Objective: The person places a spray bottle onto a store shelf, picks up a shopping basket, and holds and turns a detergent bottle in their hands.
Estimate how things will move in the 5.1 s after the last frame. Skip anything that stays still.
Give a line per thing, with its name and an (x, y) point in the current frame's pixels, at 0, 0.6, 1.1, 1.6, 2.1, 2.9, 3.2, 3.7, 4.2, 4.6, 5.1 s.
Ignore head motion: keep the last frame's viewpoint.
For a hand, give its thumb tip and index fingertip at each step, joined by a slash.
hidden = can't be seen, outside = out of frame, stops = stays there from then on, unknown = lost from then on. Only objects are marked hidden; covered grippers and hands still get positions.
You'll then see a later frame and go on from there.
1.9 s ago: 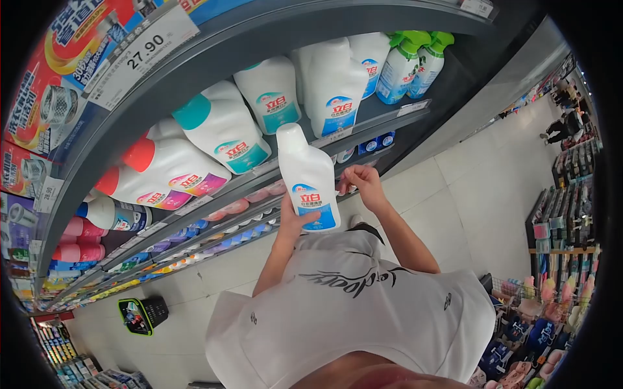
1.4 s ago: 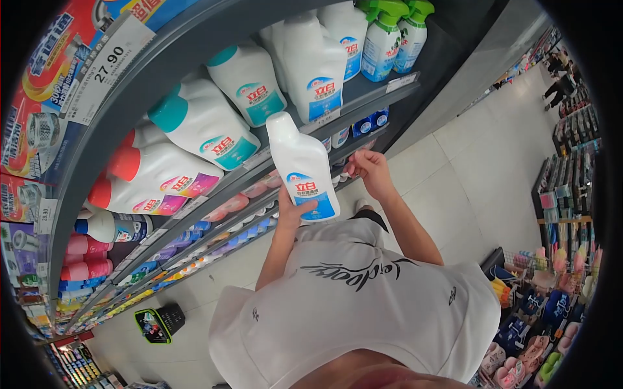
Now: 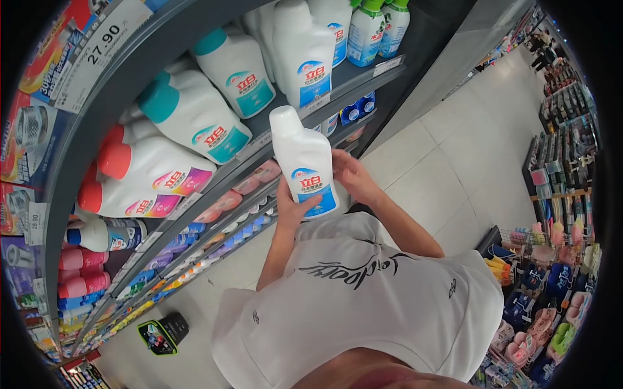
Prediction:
white detergent bottle with blue label: (305, 165) (338, 162) (327, 178) (322, 177) (316, 178) (314, 180) (312, 186) (316, 190) (326, 179) (319, 186) (321, 178)
left hand: (321, 197)/(303, 169) (300, 175)/(301, 161) (322, 175)/(324, 165) (315, 172)/(324, 168) (304, 169)/(316, 165) (304, 171)/(316, 167) (303, 173)/(313, 169) (309, 175)/(315, 171) (318, 170)/(327, 165) stops
right hand: (345, 170)/(327, 153) (362, 172)/(325, 168) (345, 187)/(324, 184) (345, 185)/(316, 182) (340, 188)/(311, 183) (335, 184)/(310, 186) (337, 193)/(309, 188) (341, 193)/(314, 190) (352, 180)/(321, 180) (348, 188)/(317, 186) (349, 181)/(316, 183)

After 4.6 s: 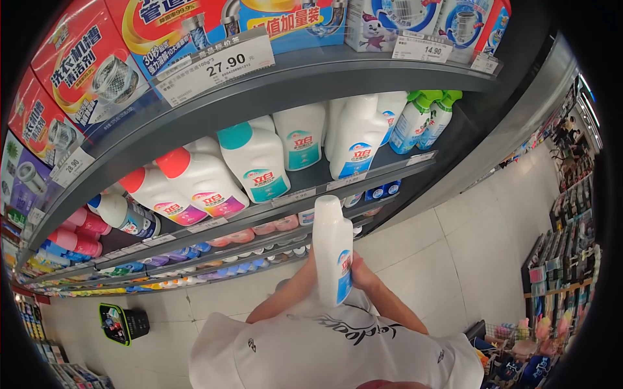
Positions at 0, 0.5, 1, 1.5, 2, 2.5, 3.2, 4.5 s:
white detergent bottle with blue label: (332, 250) (337, 243) (335, 243) (336, 244) (350, 237) (350, 232) (338, 237) (348, 233)
left hand: (331, 236)/(339, 235) (334, 234)/(341, 232) (337, 228)/(346, 222) (344, 228)/(355, 223) (351, 216)/(359, 215) (354, 221)/(358, 215) (341, 224)/(345, 218) (331, 230)/(336, 237)
right hand: (359, 259)/(330, 249) (361, 252)/(331, 246) (352, 252)/(331, 245) (350, 251)/(338, 240) (375, 245)/(348, 235) (375, 241)/(346, 232) (358, 244)/(335, 236) (382, 236)/(340, 231)

